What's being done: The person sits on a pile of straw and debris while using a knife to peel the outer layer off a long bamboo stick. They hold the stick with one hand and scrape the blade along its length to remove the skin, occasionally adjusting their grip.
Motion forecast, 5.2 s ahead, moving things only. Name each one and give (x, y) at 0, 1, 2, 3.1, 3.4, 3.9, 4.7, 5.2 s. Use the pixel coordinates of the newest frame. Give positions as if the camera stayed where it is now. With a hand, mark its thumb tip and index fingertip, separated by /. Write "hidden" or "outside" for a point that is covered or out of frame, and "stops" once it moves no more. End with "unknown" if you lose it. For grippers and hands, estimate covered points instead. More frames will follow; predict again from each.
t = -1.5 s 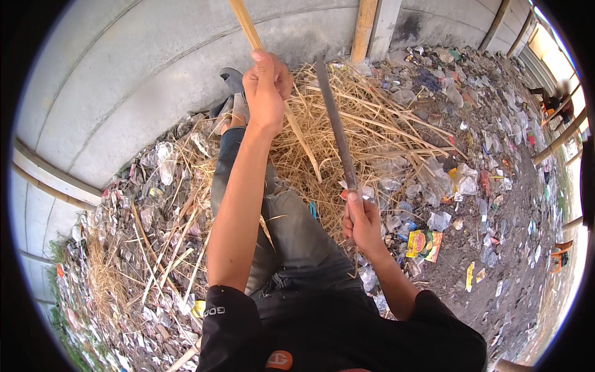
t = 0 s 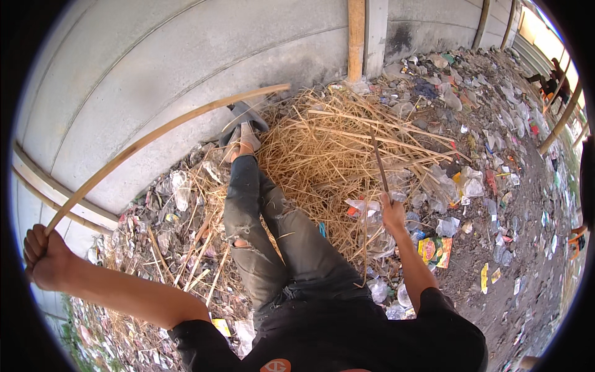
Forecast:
long bamboo stick: hidden (146, 187) (134, 169) (217, 112) (246, 104) (255, 95) (261, 93) (256, 111)
machete: (381, 169) (374, 185) (299, 181) (345, 178) (345, 160) (335, 200) (380, 162) (361, 165)
right hand: (385, 189)/(387, 205) (366, 201)/(369, 214) (324, 219)/(329, 236) (357, 212)/(357, 232) (364, 198)/(364, 221) (358, 221)/(359, 240) (394, 208)/(388, 228) (372, 197)/(369, 217)

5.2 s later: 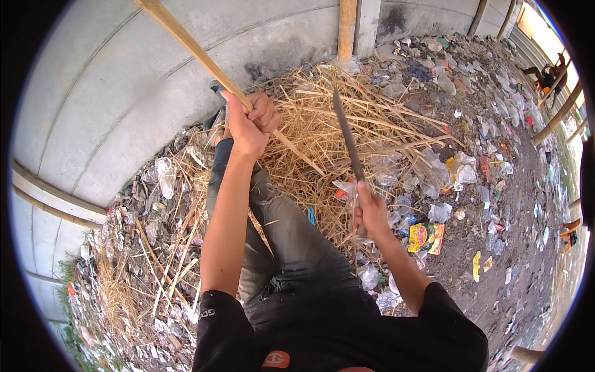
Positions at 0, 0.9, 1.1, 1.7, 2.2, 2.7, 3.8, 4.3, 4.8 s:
long bamboo stick: (234, 91) (250, 85) (264, 89) (255, 89) (263, 87) (262, 77) (143, 190) (158, 188) (162, 219)
machete: (351, 149) (442, 154) (346, 164) (326, 154) (335, 189) (345, 207) (328, 166) (340, 149) (331, 145)
left hand: (216, 90)/(249, 118) (235, 84)/(263, 120) (260, 80)/(272, 124) (252, 76)/(264, 120) (260, 76)/(270, 117) (248, 70)/(263, 107) (43, 195)/(72, 217) (40, 242)/(62, 249) unknown
right hand: (363, 183)/(360, 204) (387, 221)/(369, 220) (358, 202)/(354, 219) (344, 204)/(338, 220) (341, 218)/(345, 233) (340, 220)/(344, 232) (345, 198)/(352, 200) (350, 182)/(347, 200) (349, 184)/(359, 187)

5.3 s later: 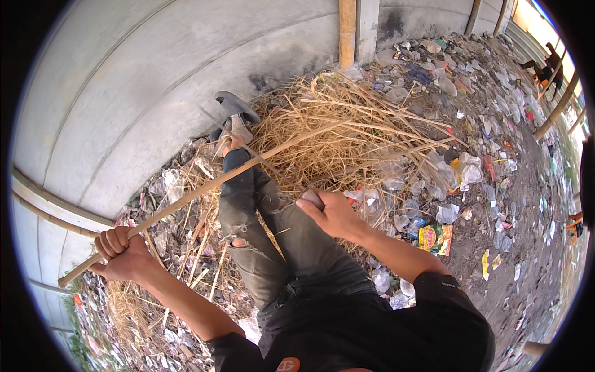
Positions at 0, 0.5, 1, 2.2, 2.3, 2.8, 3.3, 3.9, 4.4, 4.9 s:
long bamboo stick: (191, 197) (138, 213) (194, 205) (274, 213) (274, 221) (265, 228) (263, 237) (272, 231) (252, 244) (179, 246)
machete: (309, 191) (393, 151) (371, 179) stops
blue utility knife: (321, 222) (321, 222) (321, 222) (321, 222) (321, 222) (321, 222) (328, 221) (360, 231) (243, 264) (132, 291)
left hand: (84, 266)/(107, 259) (87, 357)/(95, 349) (100, 321)/(112, 318) (268, 258)/(272, 244) (267, 249)/(275, 241) (263, 241)/(269, 238) (262, 254)/(265, 249) (276, 253)/(274, 243) (252, 262)/(257, 253) (184, 258)/(194, 251)
right hand: (304, 199)/(317, 203) (397, 177)/(401, 188) (353, 159)/(348, 161) (278, 182)/(273, 191) (283, 180)/(277, 189) (320, 228)/(328, 223) (323, 228)/(331, 225) (350, 232)/(352, 234) (290, 228)/(289, 237) (195, 247)/(226, 253)

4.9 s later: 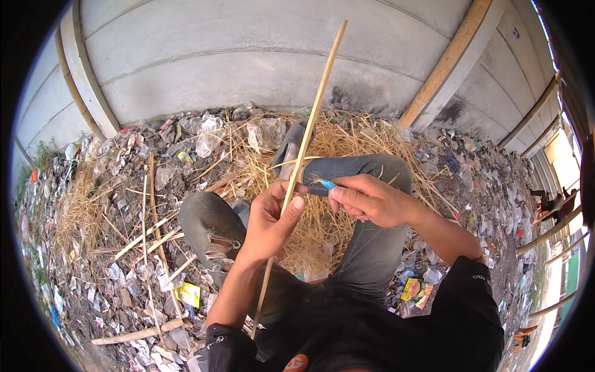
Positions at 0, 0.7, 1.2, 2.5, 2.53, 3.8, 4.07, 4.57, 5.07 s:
long bamboo stick: (293, 181) (295, 116) (302, 114) (310, 141) (309, 142) (306, 149) (310, 168) (307, 163) (319, 157)
blue utility knife: (330, 186) (354, 78) (376, 66) (385, 71) (384, 71) (377, 87) (370, 99) (382, 102) (402, 92)
left hand: (299, 195)/(303, 195) (319, 128)/(311, 133) (310, 128)/(305, 132) (312, 152)/(302, 144) (311, 153)/(302, 146) (303, 164)/(301, 159) (304, 183)/(300, 175) (305, 175)/(309, 174) (317, 171)/(321, 174)
right hand: (334, 190)/(341, 211) (329, 127)/(336, 149) (358, 125)/(362, 133) (325, 147)/(338, 163) (324, 148)/(337, 163) (315, 156)/(329, 168) (354, 112)/(364, 133) (373, 121)/(379, 143) (329, 164)/(339, 175)

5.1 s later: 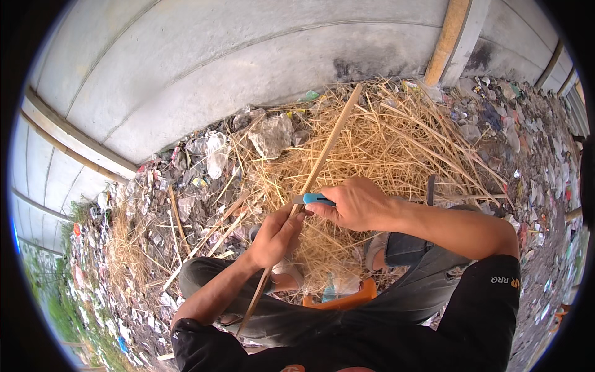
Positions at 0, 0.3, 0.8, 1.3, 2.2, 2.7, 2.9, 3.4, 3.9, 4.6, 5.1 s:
long bamboo stick: (303, 193) (301, 199) (300, 212) (296, 195) (305, 206) (298, 204) (302, 196) (300, 203) (292, 205) (301, 205) (291, 201)
blue utility knife: (317, 199) (342, 140) (431, 88) (322, 186) (377, 100) (398, 88) (343, 157) (343, 132) (392, 96) (353, 127) (415, 95)
left hand: (301, 216)/(311, 213) (302, 216)/(312, 214) (289, 238)/(303, 238) (298, 207)/(305, 197) (305, 224)/(310, 218) (288, 220)/(300, 224) (297, 210)/(308, 210) (296, 210)/(308, 221) (289, 219)/(300, 222) (301, 216)/(301, 223) (287, 226)/(288, 236)
right hand: (311, 208)/(336, 207) (333, 147)/(359, 158) (429, 87)/(439, 113) (313, 195)/(341, 201) (374, 92)/(391, 117) (396, 93)/(411, 121) (333, 166)/(359, 182) (335, 139)/(360, 154) (389, 102)/(406, 127) (344, 133)/(366, 147) (410, 94)/(425, 117)

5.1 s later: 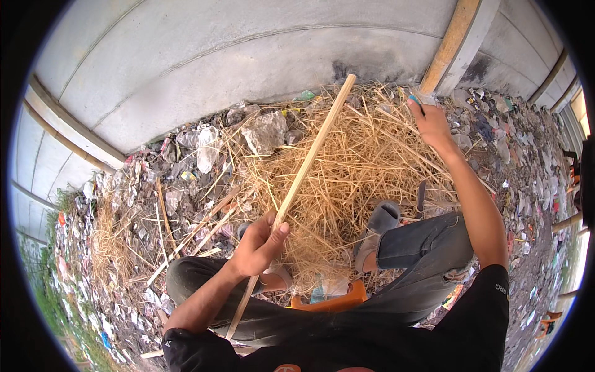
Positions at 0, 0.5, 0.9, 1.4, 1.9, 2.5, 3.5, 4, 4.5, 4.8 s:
long bamboo stick: (288, 200) (290, 190) (293, 203) (296, 197) (320, 197) (323, 198) (301, 201) (299, 194) (313, 201) (305, 190)
blue utility knife: (415, 101) (312, 197) (330, 144) (408, 111) (365, 132) (373, 126) (341, 140) (324, 171) (421, 92) (328, 174)
left hand: (284, 225)/(284, 235) (287, 204)/(293, 221) (294, 212)/(292, 232) (281, 207)/(303, 230) (273, 192)/(286, 199) (318, 223)/(324, 205) (307, 216)/(305, 195) (300, 217)/(294, 192) (296, 240)/(302, 218) (296, 217)/(306, 199)
right hand: (409, 100)/(422, 123) (306, 206)/(330, 211) (323, 149)/(347, 163) (396, 93)/(391, 114) (343, 135)/(353, 151) (351, 125)/(367, 143) (334, 145)/(362, 160) (317, 180)/(342, 189) (419, 91)/(425, 120) (322, 180)/(344, 195)

